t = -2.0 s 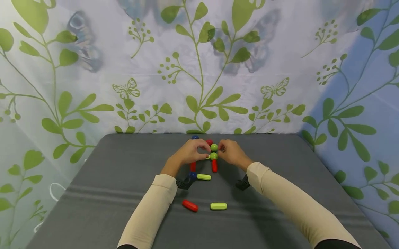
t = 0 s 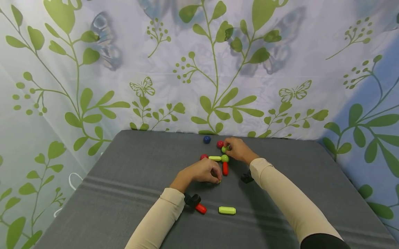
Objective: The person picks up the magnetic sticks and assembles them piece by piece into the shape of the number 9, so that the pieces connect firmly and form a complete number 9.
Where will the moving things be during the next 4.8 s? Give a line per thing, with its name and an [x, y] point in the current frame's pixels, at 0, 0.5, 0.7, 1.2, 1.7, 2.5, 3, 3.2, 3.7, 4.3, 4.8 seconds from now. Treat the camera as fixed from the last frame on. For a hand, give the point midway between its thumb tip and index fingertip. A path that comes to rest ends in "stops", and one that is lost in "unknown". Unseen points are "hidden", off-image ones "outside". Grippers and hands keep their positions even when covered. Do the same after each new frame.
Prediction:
lime green magnetic ball: [224, 149] [229, 150] [231, 151] [228, 169] [228, 176] [226, 179] stops
right hand: [228, 150] [234, 152] [234, 153] [232, 170] [232, 177] [229, 180] [229, 182] [231, 175] [228, 168] [226, 171] [226, 172]

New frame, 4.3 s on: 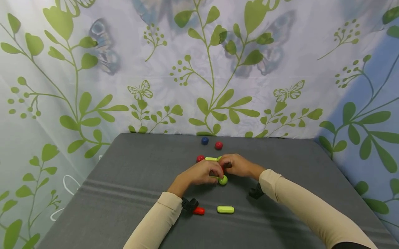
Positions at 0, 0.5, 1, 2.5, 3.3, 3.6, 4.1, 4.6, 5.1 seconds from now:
lime yellow magnetic stick: [226, 210] [226, 210] [226, 210] [226, 210] [226, 210] [226, 210] [225, 210] [227, 202] [227, 197]
right hand: [223, 171] [223, 171] [225, 170] [226, 170] [233, 190] [231, 199] [228, 213] [232, 209] [231, 201]

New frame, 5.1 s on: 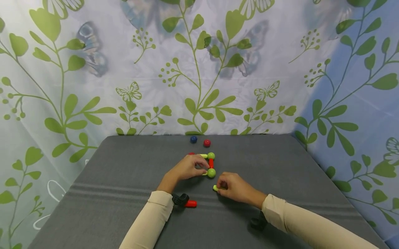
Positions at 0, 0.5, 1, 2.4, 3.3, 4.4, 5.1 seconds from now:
lime yellow magnetic stick: [216, 189] [216, 186] [214, 182] [211, 184] stops
left hand: [211, 172] [210, 173] [209, 173] [209, 174] [210, 173] [206, 147] [210, 141]
right hand: [221, 191] [221, 189] [218, 184] [213, 182] stops

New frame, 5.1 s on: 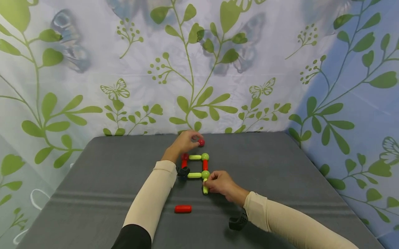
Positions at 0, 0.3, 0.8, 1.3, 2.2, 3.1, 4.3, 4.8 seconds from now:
red magnetic ball: [201, 142] [202, 142] [202, 143] [201, 142] [193, 146] [195, 190] [200, 194] [199, 194]
left hand: [204, 142] [205, 141] [205, 143] [205, 143] [195, 148] [196, 191] [202, 197] [202, 195]
right hand: [207, 185] [207, 185] [208, 186] [208, 185] [210, 177] [205, 181] [207, 188] [205, 186]

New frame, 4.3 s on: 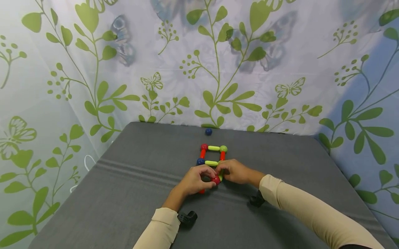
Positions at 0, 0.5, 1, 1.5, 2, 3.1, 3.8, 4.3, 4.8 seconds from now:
red magnetic stick: [201, 192] [201, 192] [201, 192] hidden hidden hidden [198, 189] [201, 183] [209, 182]
left hand: [218, 183] [217, 182] [217, 184] [221, 187] [222, 186] [223, 187] [206, 192] [205, 187] [211, 185]
right hand: [223, 177] [222, 175] [220, 173] [221, 171] [222, 172] [220, 171] [222, 170] [219, 183] [221, 187]

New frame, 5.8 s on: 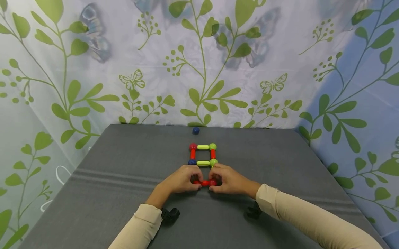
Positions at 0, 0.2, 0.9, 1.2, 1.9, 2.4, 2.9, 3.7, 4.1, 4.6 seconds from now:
blue magnetic ball: [196, 130] [196, 130] [196, 130] [196, 130] [196, 130] [198, 129] [198, 130] [195, 127] [188, 144] [188, 170]
left hand: [204, 186] [204, 186] [201, 179] [193, 153] [195, 131] [201, 129] [200, 131] [197, 128] [189, 146] [190, 173]

